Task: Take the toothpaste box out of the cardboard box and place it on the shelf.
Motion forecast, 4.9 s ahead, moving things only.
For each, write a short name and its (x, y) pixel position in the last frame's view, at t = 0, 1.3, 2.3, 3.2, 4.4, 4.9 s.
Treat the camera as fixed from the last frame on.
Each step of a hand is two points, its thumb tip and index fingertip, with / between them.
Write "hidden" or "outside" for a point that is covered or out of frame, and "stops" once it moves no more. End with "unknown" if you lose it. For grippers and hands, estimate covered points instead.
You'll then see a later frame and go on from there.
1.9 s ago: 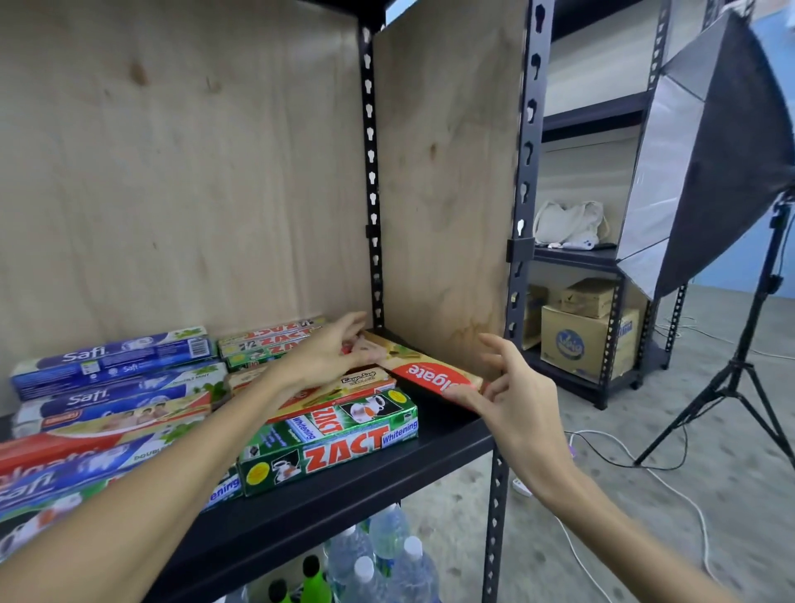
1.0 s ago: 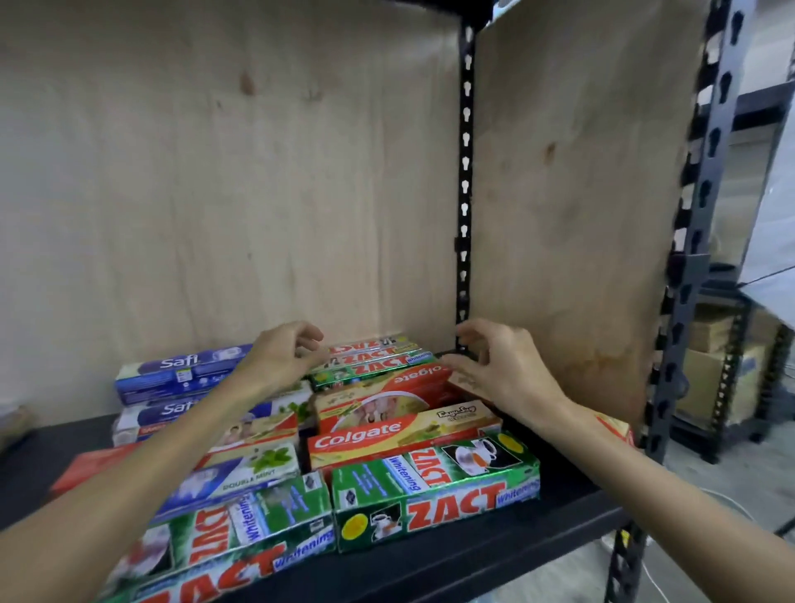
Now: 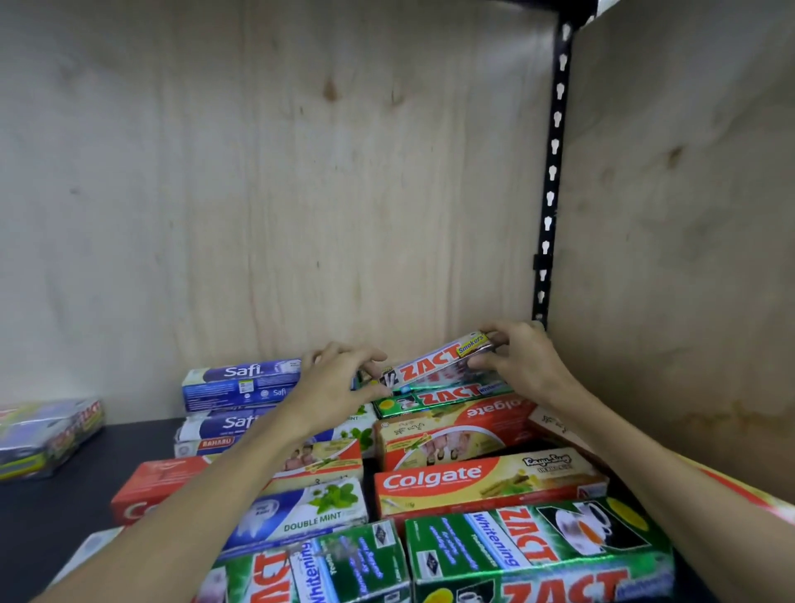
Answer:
silver Zact Smokers toothpaste box: (434, 363) outside outside outside outside outside
left hand: (393, 382)/(388, 349) outside outside outside outside (330, 395)/(304, 357)
right hand: (473, 364)/(480, 338) outside outside outside/(13, 442) outside/(49, 395) (409, 412)/(447, 365)

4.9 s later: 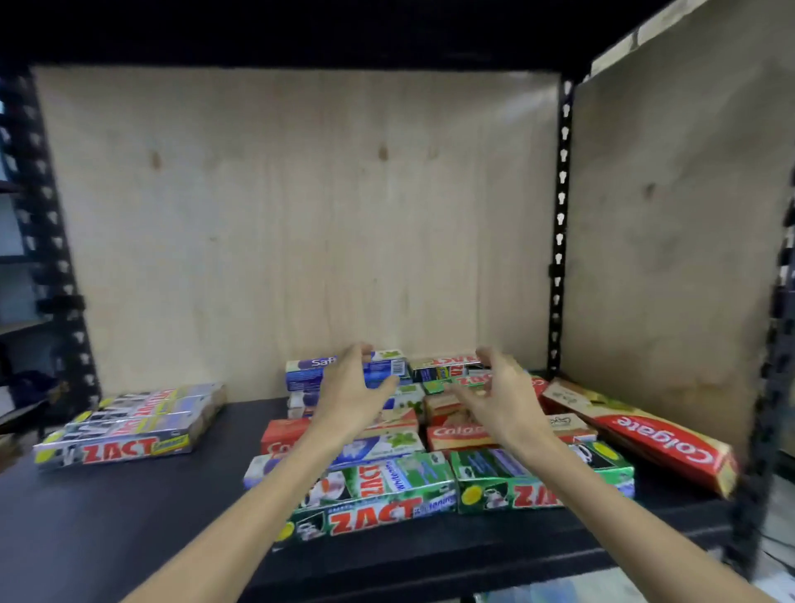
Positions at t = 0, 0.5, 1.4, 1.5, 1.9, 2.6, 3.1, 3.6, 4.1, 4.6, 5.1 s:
silver Zact Smokers toothpaste box: (450, 367) (460, 365) (443, 335) (421, 343) (230, 406) (90, 513) (83, 523) (35, 559) (71, 504) (113, 471) (107, 466)
left hand: (394, 374)/(374, 349) (442, 352)/(427, 346) (409, 327)/(404, 317) (381, 336)/(378, 327) (158, 404)/(164, 394) outside (12, 518)/outside outside/(12, 532) outside/(13, 474) (64, 487)/(41, 444) (55, 486)/(39, 444)
right hand: (450, 385)/(477, 353) (493, 351)/(500, 338) (480, 334)/(491, 308) (457, 342)/(469, 318) (272, 397)/(303, 368) (141, 465)/(181, 475) (108, 527)/(161, 479) (82, 564)/(59, 555) (125, 504)/(165, 436) (145, 467)/(195, 434) (127, 463)/(163, 442)

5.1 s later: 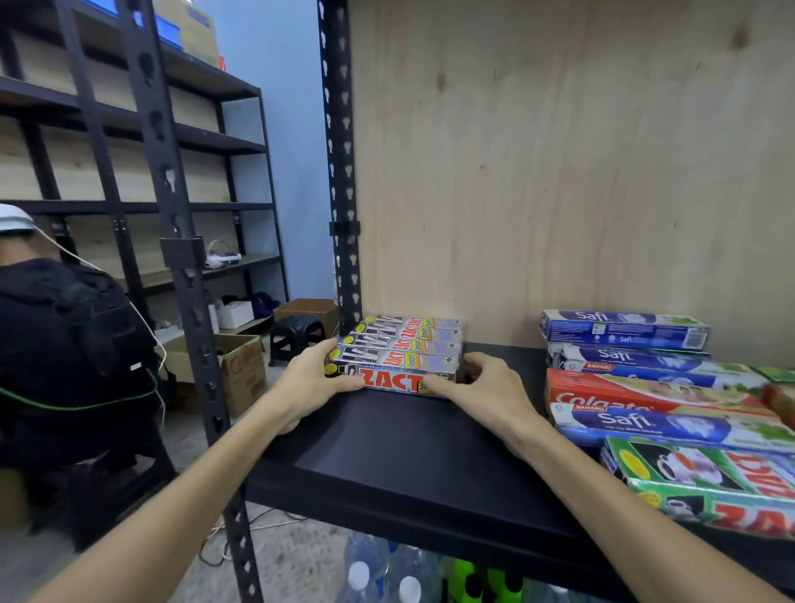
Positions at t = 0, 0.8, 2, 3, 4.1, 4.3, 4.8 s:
silver Zact Smokers toothpaste box: (393, 374) (395, 374) (372, 373) stops
blue Safi toothpaste box: (624, 328) (624, 328) (624, 328) (734, 328) (629, 325) (565, 317) (541, 324)
left hand: (361, 380)/(342, 343) (365, 383)/(345, 339) (582, 324)/(563, 314) (641, 341)/(617, 301) (548, 324)/(540, 325) (495, 314)/(488, 315) (476, 322)/(476, 314)
right hand: (425, 375)/(443, 364) (403, 382)/(443, 336) (698, 369)/(732, 303) (788, 377)/(774, 316) (666, 336)/(675, 316) (601, 328)/(622, 325) (577, 339)/(596, 327)

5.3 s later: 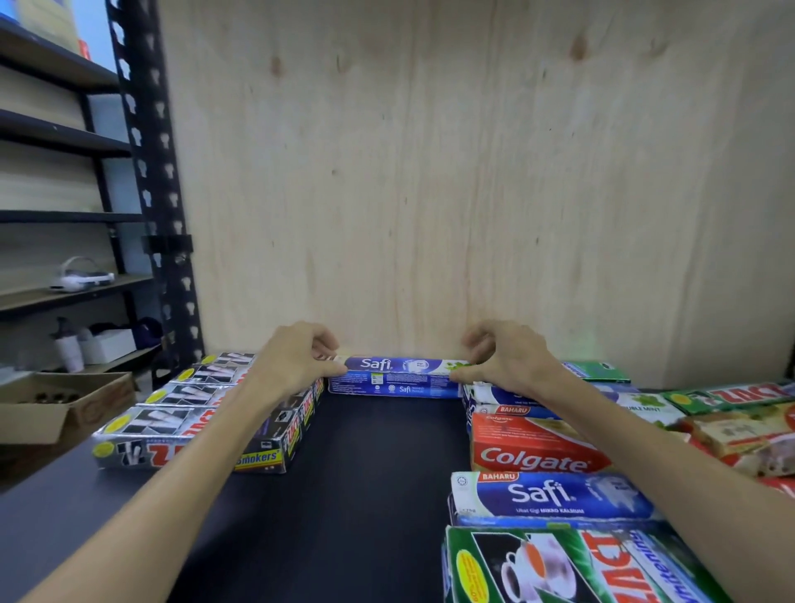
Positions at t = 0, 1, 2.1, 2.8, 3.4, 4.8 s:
blue Safi toothpaste box: (528, 397) (534, 394) (398, 409) (406, 395) stops
blue Safi toothpaste box: (559, 496) (559, 496) (559, 496) (559, 496) (559, 496) (431, 490)
left hand: (345, 370)/(334, 350) (492, 396)/(494, 367) (363, 437)/(369, 385) (366, 402)/(362, 373) (375, 404)/(373, 360) (377, 510)/(370, 451)
right hand: (447, 371)/(467, 346) (598, 414)/(584, 379) (426, 379)/(432, 383) (448, 410)/(455, 374) (439, 363)/(456, 353) (477, 436)/(456, 440)

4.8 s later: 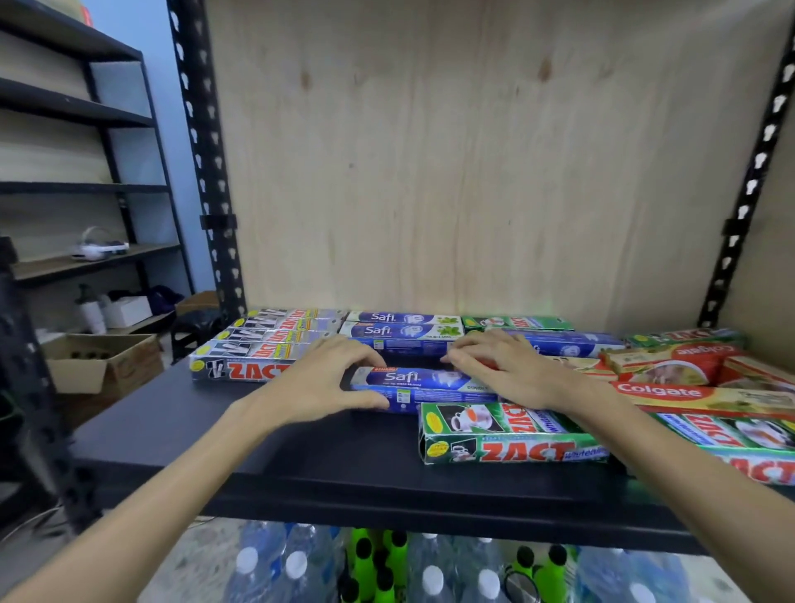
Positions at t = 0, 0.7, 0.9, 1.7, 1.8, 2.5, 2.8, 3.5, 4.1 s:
blue Safi toothpaste box: (422, 387) (393, 348) (400, 334) (401, 353) (406, 351) (404, 344) stops
blue Safi toothpaste box: (565, 343) (565, 343) (565, 343) (565, 343) (565, 343) (548, 345) (542, 342) (447, 332) (400, 385)
left hand: (388, 399)/(382, 368) (345, 352)/(349, 323) (357, 339)/(357, 314) (375, 363)/(363, 319) (391, 359)/(376, 312) (510, 346)/(502, 318) (502, 332)/(505, 309) (387, 311)/(399, 311) (342, 340)/(345, 348)
right hand: (453, 354)/(441, 363) (456, 379)/(457, 339) (453, 347)/(460, 325) (439, 356)/(451, 320) (444, 349)/(457, 316) (581, 344)/(583, 315) (579, 336)/(580, 315) (497, 317)/(492, 322) (450, 356)/(448, 352)

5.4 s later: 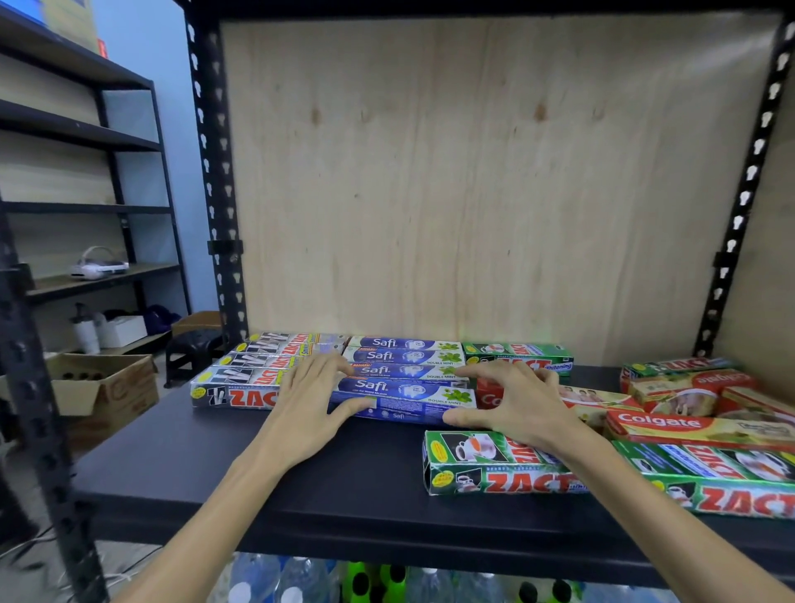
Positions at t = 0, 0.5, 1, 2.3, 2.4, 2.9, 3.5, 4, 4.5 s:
red Colgate toothpaste box with family picture: (571, 403) (571, 403) (571, 403) (571, 403) (571, 403) (553, 354) (428, 412) (304, 442) (310, 468)
left hand: (370, 399)/(355, 376) (365, 401)/(357, 365) (379, 405)/(361, 360) (528, 367)/(519, 355) (525, 398)/(518, 367) (515, 363)/(503, 328) (397, 414)/(394, 368) (279, 439)/(289, 407) (388, 447)/(380, 402)
right hand: (447, 409)/(456, 366) (444, 410)/(448, 363) (458, 396)/(464, 356) (546, 348)/(551, 330) (560, 379)/(553, 352) (565, 362)/(567, 316) (455, 414)/(466, 346) (345, 429)/(359, 373) (438, 440)/(450, 371)

